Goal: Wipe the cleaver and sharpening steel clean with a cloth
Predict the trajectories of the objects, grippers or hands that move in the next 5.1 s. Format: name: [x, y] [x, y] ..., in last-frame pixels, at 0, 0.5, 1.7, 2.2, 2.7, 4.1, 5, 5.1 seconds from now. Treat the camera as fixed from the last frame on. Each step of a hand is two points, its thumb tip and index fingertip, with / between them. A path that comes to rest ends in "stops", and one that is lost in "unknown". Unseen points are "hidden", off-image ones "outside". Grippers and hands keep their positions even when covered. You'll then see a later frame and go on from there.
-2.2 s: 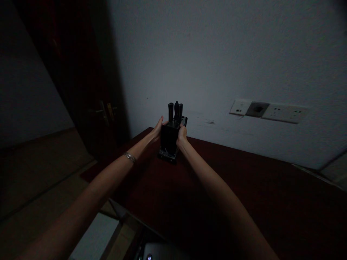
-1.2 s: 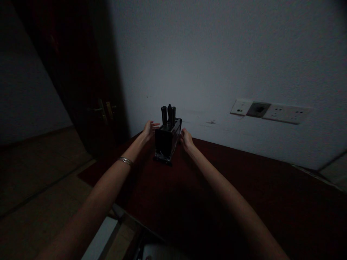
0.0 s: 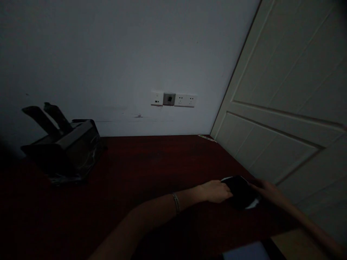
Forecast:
black and white cloth: [241, 192] [238, 187] outside outside outside stops
left hand: [227, 198]/[229, 199] [220, 188]/[226, 187] [14, 224]/[39, 208] [39, 213]/[54, 206] [132, 167]/[134, 161] outside [45, 127]/[46, 124] [41, 124]/[43, 121]
right hand: [248, 182]/[247, 181] [243, 180]/[241, 181] [72, 210]/[73, 193] [80, 204]/[80, 197] [153, 166]/[154, 161] [166, 164]/[167, 159] stops

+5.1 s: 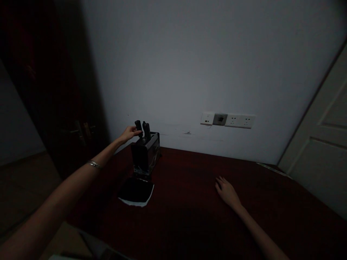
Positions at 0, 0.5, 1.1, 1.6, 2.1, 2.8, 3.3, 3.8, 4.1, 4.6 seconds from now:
black and white cloth: [136, 193] [136, 193] [136, 193] [136, 193] [136, 193] [136, 193] [136, 193] [136, 193] [154, 185] [201, 151]
steel cleaver with black handle: [139, 131] [135, 125] [134, 108] [187, 141] [202, 163] [204, 164] [211, 160] [208, 171] [204, 175] [202, 178]
left hand: [143, 132]/[142, 130] [137, 114]/[137, 113] [135, 85]/[137, 84] [189, 140]/[194, 137] [203, 181]/[217, 176] [206, 189]/[215, 186] [162, 190]/[170, 185] [128, 188]/[124, 190] [154, 175]/[151, 176] [195, 146]/[193, 146]
right hand: [216, 184]/[216, 178] [216, 184]/[216, 179] [216, 171]/[214, 170] [206, 152]/[195, 162] [209, 162]/[201, 170] [207, 168]/[202, 176] [215, 169]/[211, 174] [215, 181]/[213, 183] [212, 185]/[210, 189] [211, 187]/[208, 193]

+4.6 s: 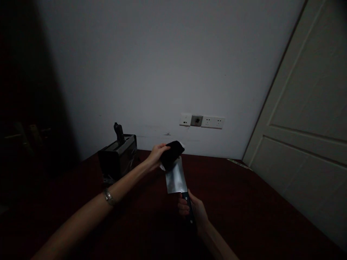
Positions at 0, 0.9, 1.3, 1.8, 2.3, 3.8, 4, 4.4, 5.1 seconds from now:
black and white cloth: [172, 155] [180, 169] [185, 172] [190, 179] [191, 178] [175, 177] [181, 186] [188, 179] [183, 177]
steel cleaver with black handle: [177, 182] [182, 184] [184, 184] [181, 180] [182, 180] [182, 183] [180, 180] [182, 179] [181, 185]
left hand: [170, 148]/[169, 148] [184, 178]/[185, 163] [187, 180]/[188, 164] [190, 183]/[192, 167] [191, 181]/[193, 165] [177, 180]/[181, 165] [182, 189]/[187, 172] [189, 181]/[190, 166] [188, 177]/[188, 162]

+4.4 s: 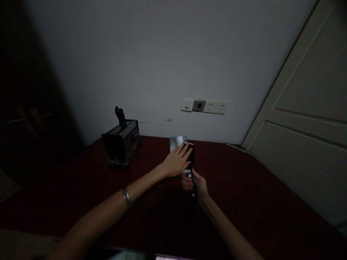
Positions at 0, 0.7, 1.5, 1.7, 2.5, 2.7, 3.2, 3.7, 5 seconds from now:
black and white cloth: [189, 156] [184, 158] [180, 144] [181, 154] [191, 166] [185, 156] [176, 145] [185, 168] [171, 149]
steel cleaver with black handle: [183, 159] [182, 165] [177, 166] [185, 161] [183, 162] [180, 166] [182, 162] [186, 161] [178, 158]
left hand: [189, 161]/[191, 148] [188, 158]/[189, 145] [181, 144]/[181, 134] [181, 151]/[182, 139] [191, 168]/[195, 153] [188, 157]/[189, 145] [177, 144]/[179, 132] [184, 166]/[189, 151] [166, 141]/[167, 133]

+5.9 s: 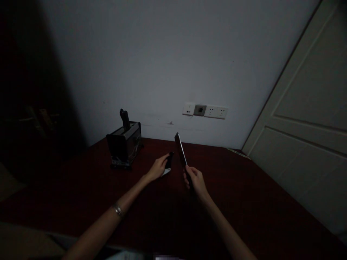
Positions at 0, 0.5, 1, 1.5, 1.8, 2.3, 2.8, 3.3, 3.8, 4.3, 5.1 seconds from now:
black and white cloth: [169, 163] [166, 181] [166, 181] [166, 181] [166, 182] [197, 143] [165, 127] [170, 122] [173, 121] [177, 120] [175, 131]
steel cleaver with black handle: [182, 155] [186, 152] [181, 154] [172, 144] [167, 144] [175, 148] [175, 152] [179, 153] [180, 153] [181, 154] [177, 152]
left hand: [167, 160]/[171, 155] [175, 164]/[175, 176] [178, 161]/[181, 176] [166, 154]/[170, 167] [161, 152]/[163, 165] [167, 157]/[166, 170] [168, 159]/[166, 173] [170, 161]/[169, 176] stops
right hand: [186, 166]/[185, 172] [186, 162]/[185, 166] [179, 162]/[178, 166] [179, 169]/[175, 170] [174, 189]/[165, 184] [204, 144]/[204, 142] [172, 146]/[168, 144] [176, 139]/[172, 136] [178, 131]/[175, 129] [183, 133]/[180, 130] [183, 146]/[179, 144]

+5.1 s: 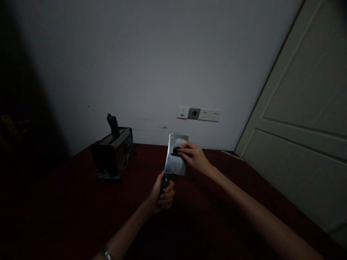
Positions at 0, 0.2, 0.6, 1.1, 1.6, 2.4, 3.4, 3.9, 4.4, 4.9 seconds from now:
black and white cloth: [178, 152] [172, 165] [168, 164] [172, 148] [177, 137] [179, 167] [171, 166] [172, 167] [190, 162] [182, 162]
steel cleaver with black handle: [174, 161] [173, 156] [177, 154] [179, 165] [180, 165] [177, 159] [178, 156] [180, 156] [178, 161] [175, 157]
left hand: [166, 172]/[166, 192] [165, 171]/[165, 189] [167, 173]/[167, 192] [170, 174]/[169, 195] [171, 176]/[171, 196] [168, 174]/[168, 194] [168, 175]/[168, 193] [168, 175]/[169, 193] [171, 177]/[177, 186] [178, 183]/[174, 186]
right hand: [180, 155]/[176, 152] [174, 168]/[169, 166] [172, 165]/[168, 163] [173, 154]/[169, 152] [178, 138]/[176, 136] [182, 169]/[177, 165] [172, 173]/[171, 173] [173, 174]/[173, 174] [188, 152]/[189, 152] [183, 165]/[182, 164]

